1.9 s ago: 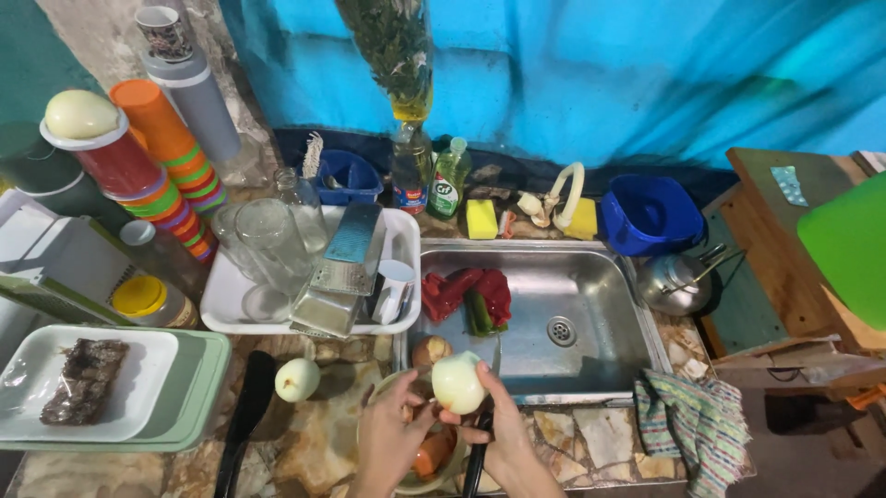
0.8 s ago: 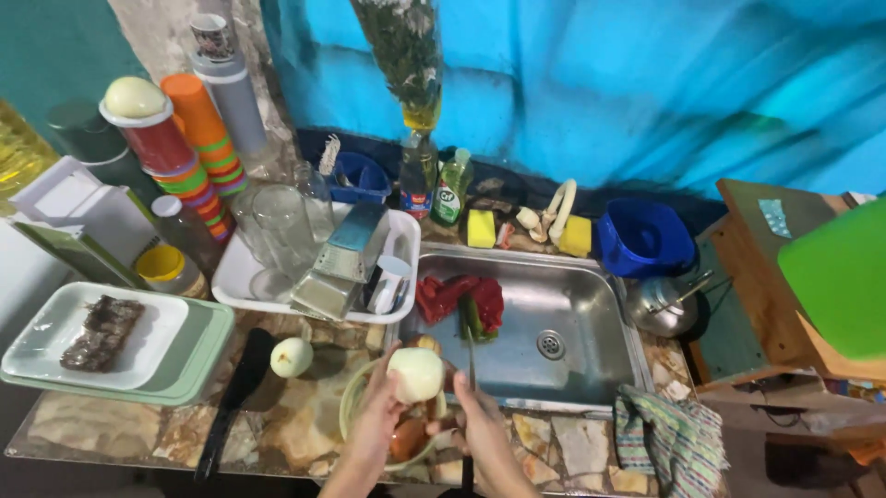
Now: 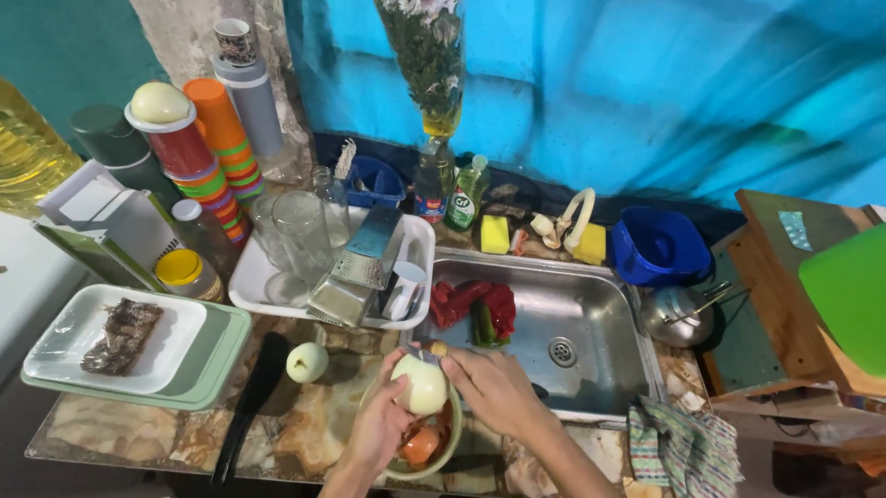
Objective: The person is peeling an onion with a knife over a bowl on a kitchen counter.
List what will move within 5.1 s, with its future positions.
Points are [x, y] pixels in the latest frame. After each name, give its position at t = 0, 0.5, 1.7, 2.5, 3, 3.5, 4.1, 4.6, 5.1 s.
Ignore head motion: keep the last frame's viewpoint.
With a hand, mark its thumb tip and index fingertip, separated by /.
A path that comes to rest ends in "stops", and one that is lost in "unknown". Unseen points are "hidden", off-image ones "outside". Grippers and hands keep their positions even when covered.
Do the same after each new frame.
peeled white onion: [419, 383] [420, 386] [365, 373] [394, 380] [372, 369] [354, 376] [396, 394] [400, 386] [397, 375]
black-handled kitchen knife: [468, 367] [460, 368] [429, 375] [435, 377] [444, 399] [444, 381] [434, 379] [435, 374] [440, 383]
left hand: [401, 378]/[412, 347] [399, 378]/[418, 350] [346, 370]/[348, 347] [373, 378]/[388, 348] [349, 366]/[375, 372] [330, 363]/[343, 356] [373, 374]/[396, 358] [375, 358]/[394, 361] [369, 355]/[397, 360]
right hand: [445, 362]/[450, 368] [421, 406]/[431, 359] [399, 401]/[423, 376] [392, 417]/[435, 391] [405, 442]/[445, 407] [406, 415]/[436, 390] [394, 435]/[429, 390] [390, 433]/[428, 374] [394, 408]/[438, 390]

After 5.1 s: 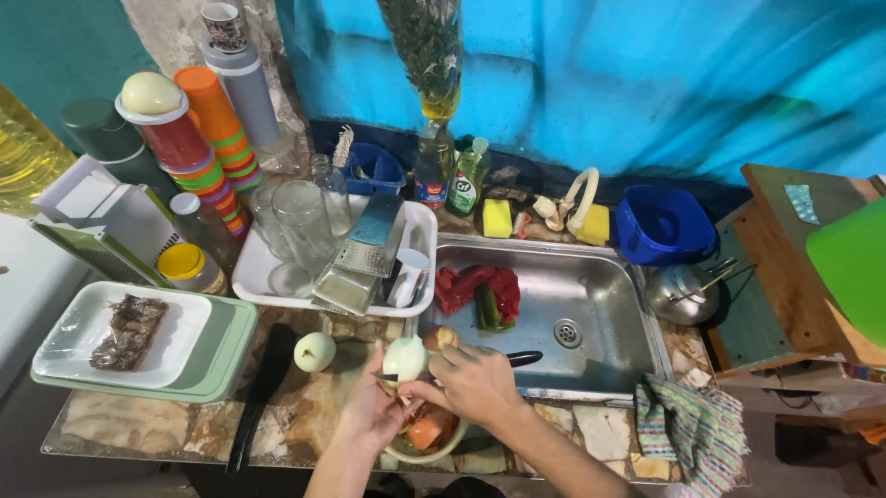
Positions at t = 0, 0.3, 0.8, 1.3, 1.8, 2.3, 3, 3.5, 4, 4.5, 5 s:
peeled white onion: [404, 362] [364, 362] [369, 363] [401, 369] [403, 386] [404, 385] [411, 391] [394, 394] [404, 407] [396, 401] [395, 401]
black-handled kitchen knife: [448, 369] [463, 379] [446, 351] [438, 363] [446, 376] [451, 368] [454, 366] [452, 369] [448, 399] [446, 368] [445, 364]
left hand: [376, 344]/[403, 348] [335, 346]/[372, 344] [342, 351]/[362, 345] [378, 357]/[390, 343] [389, 367]/[400, 362] [394, 371]/[400, 361] [402, 377]/[405, 364] [399, 390]/[391, 370] [404, 392]/[398, 377] [389, 394]/[395, 385] [387, 385]/[400, 378]
right hand: [403, 395]/[447, 377] [418, 409]/[459, 394] [435, 372]/[446, 348] [411, 384]/[410, 344] [415, 387]/[416, 356] [422, 373]/[426, 362] [428, 369]/[435, 364] [435, 376]/[432, 367] [428, 401]/[424, 381] [450, 377]/[449, 363] [444, 385]/[447, 375]

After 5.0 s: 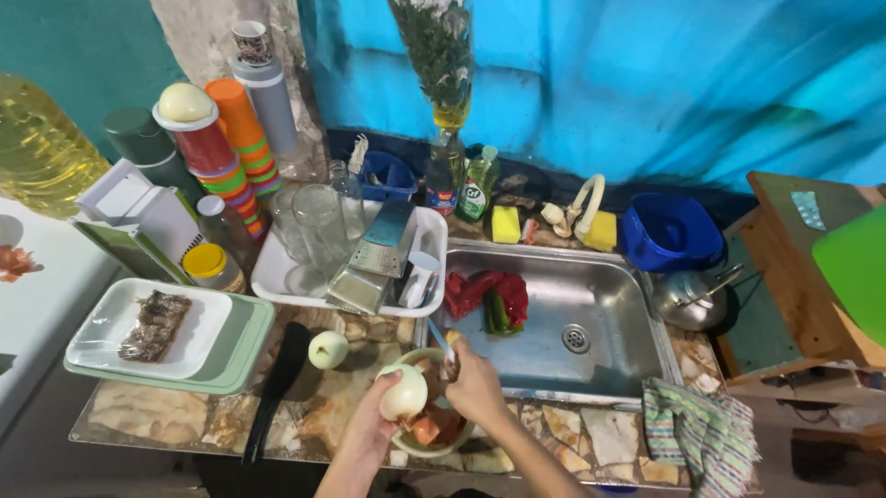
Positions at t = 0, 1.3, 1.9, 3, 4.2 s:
peeled white onion: [401, 391] [420, 385] [412, 382] [406, 375] [416, 362]
black-handled kitchen knife: [450, 357] [457, 350] [446, 354] [460, 347] [456, 333]
left hand: [394, 375]/[406, 371] [408, 365]/[412, 360] [404, 360]/[407, 356] [391, 354]/[398, 352] [395, 340]/[409, 337]
right hand: [449, 377]/[452, 368] [429, 360]/[435, 363] [423, 361]/[432, 354] [447, 353]/[448, 340] [448, 333]/[443, 339]

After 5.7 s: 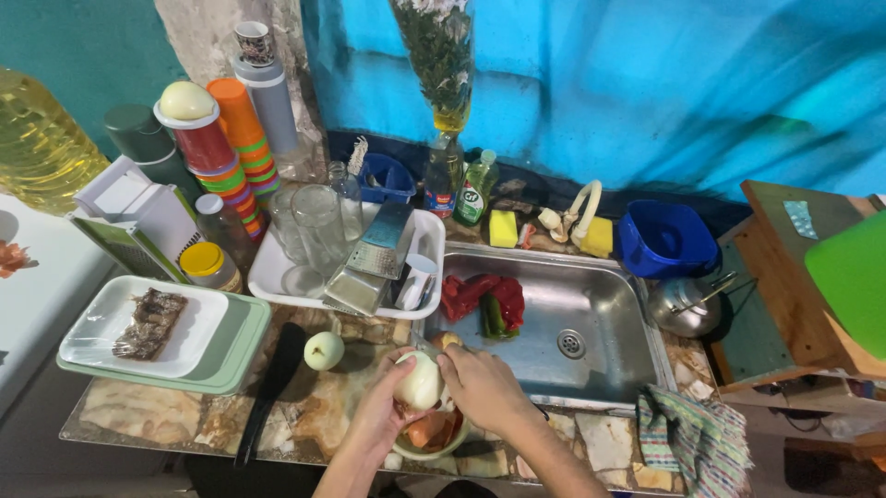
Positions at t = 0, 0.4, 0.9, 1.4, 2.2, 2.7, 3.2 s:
peeled white onion: [417, 380] [416, 384] [413, 387] [408, 386] [395, 385] [409, 389] [412, 389]
black-handled kitchen knife: [457, 367] [457, 370] [452, 374] [446, 375] [428, 368] [421, 329] [406, 331]
left hand: [407, 360]/[413, 352] [407, 365]/[413, 358] [400, 367]/[407, 360] [395, 366]/[400, 359] [381, 362]/[387, 355] [405, 376]/[408, 348] [405, 380]/[425, 358]
right hand: [440, 358]/[451, 367] [441, 365]/[450, 372] [440, 373]/[448, 377] [439, 394]/[441, 375] [429, 390]/[427, 362] [425, 340]/[426, 330] [438, 318]/[433, 310]

